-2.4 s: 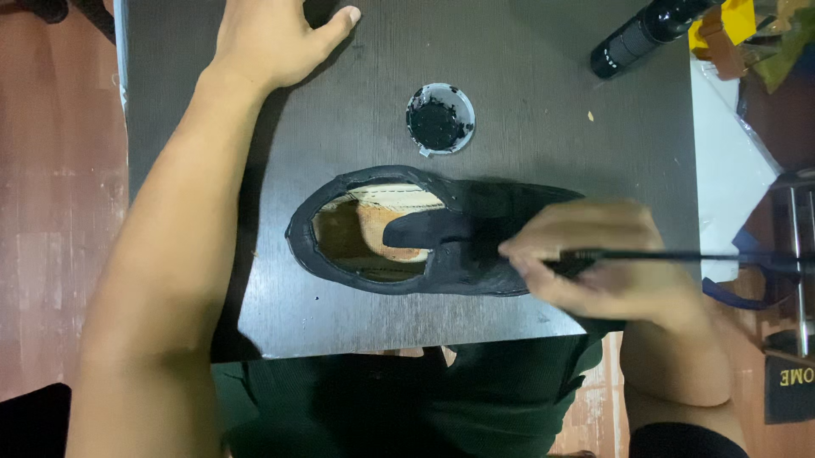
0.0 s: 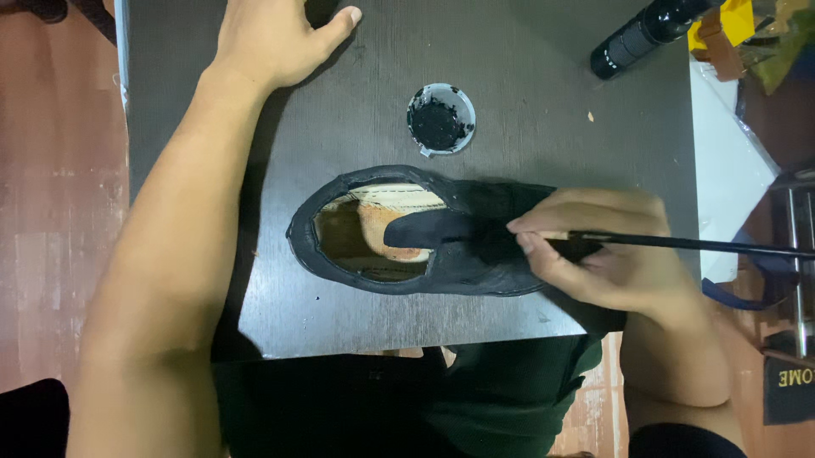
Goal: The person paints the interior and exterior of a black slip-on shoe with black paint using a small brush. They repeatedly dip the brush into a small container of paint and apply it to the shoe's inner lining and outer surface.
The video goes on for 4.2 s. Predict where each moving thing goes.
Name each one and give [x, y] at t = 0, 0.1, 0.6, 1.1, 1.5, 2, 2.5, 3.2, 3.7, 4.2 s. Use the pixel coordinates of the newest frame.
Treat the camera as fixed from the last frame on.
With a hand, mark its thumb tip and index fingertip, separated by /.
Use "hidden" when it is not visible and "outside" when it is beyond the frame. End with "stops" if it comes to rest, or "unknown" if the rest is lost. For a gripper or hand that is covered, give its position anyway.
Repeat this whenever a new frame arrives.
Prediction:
long black paintbrush: [643, 240] [651, 246] [646, 273] [635, 251] [639, 246] [647, 247] [649, 274] [651, 270] [640, 258] [641, 246]
left hand: [350, 14]/outside [352, 15]/[310, 21] [353, 16]/[313, 24] [354, 17]/[312, 29] [352, 16]/[314, 27] [353, 16]/[316, 18] [354, 15]/[309, 38] [354, 14]/[317, 5] [353, 15]/[321, 5] [351, 16]/[310, 34]
right hand: [522, 241]/[513, 233] [531, 257]/[517, 252] [525, 281]/[516, 273] [516, 261]/[508, 256] [521, 252]/[511, 245] [528, 262]/[515, 251] [530, 282]/[518, 275] [535, 282]/[522, 268] [519, 262]/[515, 266] [525, 243]/[512, 239]

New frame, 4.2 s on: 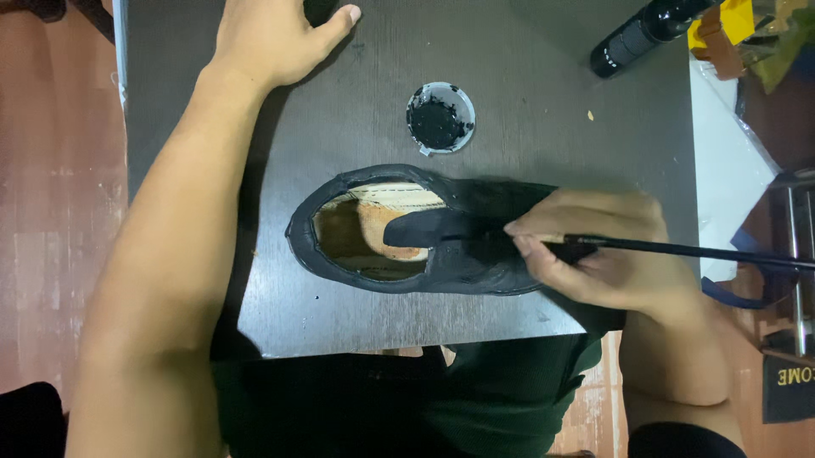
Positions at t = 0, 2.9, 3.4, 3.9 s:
long black paintbrush: [641, 246] [654, 239] [639, 264] [641, 236]
left hand: [349, 15]/[309, 32] [352, 14]/[313, 17] [352, 13]/[314, 12] [351, 15]/[311, 29]
right hand: [524, 243]/[511, 238] [528, 248]/[518, 250] [519, 266]/[514, 263] [520, 247]/[511, 242]

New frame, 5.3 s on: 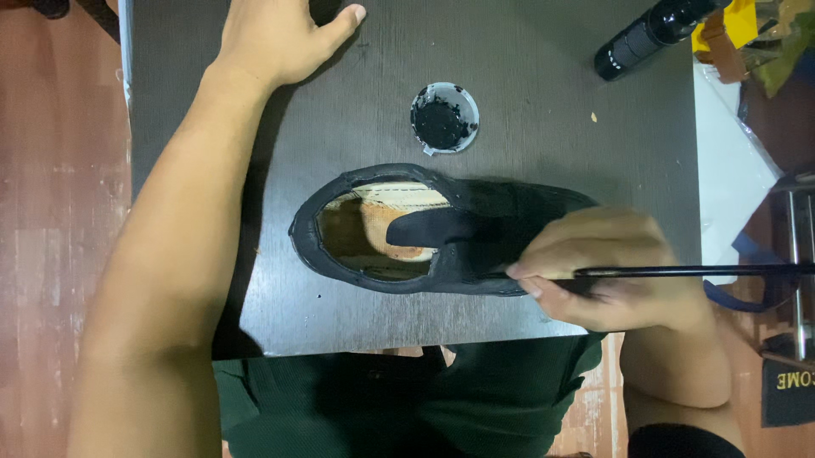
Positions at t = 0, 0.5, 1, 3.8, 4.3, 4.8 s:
long black paintbrush: [648, 271] [643, 256] [643, 233] [642, 233] [654, 233] [658, 254]
right hand: [524, 275]/[518, 274] [527, 266]/[514, 260] [526, 251]/[513, 241] [525, 250]/[512, 240] [531, 239]/[521, 236] [536, 260]/[528, 266]

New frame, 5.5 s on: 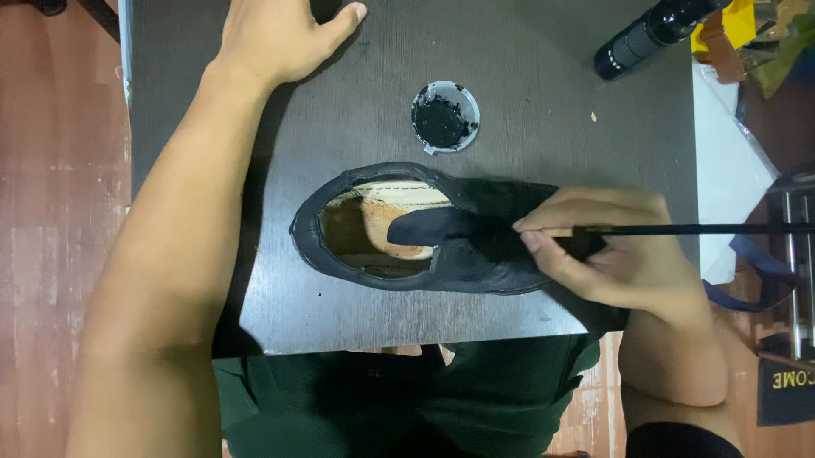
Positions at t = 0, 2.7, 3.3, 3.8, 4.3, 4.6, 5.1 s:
long black paintbrush: [648, 230] [644, 303] [646, 296] [647, 300] stops
right hand: [528, 243]/[518, 240] [530, 292]/[506, 285] [529, 278]/[516, 283] [531, 279]/[523, 288] [533, 288]/[516, 291] [532, 274]/[515, 283] [530, 282]/[524, 291]

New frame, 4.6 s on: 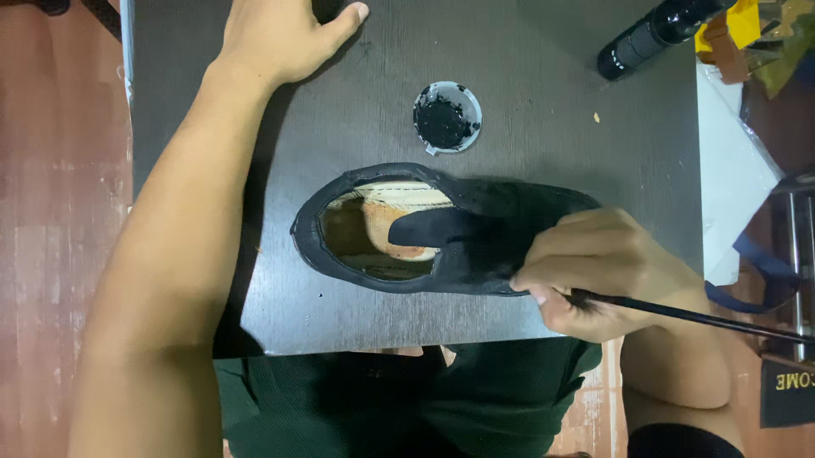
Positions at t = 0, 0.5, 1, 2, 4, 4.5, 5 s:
long black paintbrush: [649, 307] [648, 309] [647, 307] [641, 314] [649, 292] [638, 297] [658, 263]
right hand: [533, 276]/[516, 285] [530, 285]/[524, 294] [532, 284]/[518, 291] [531, 291]/[505, 285] [520, 281]/[513, 258] [513, 284]/[510, 267] [543, 260]/[534, 255]

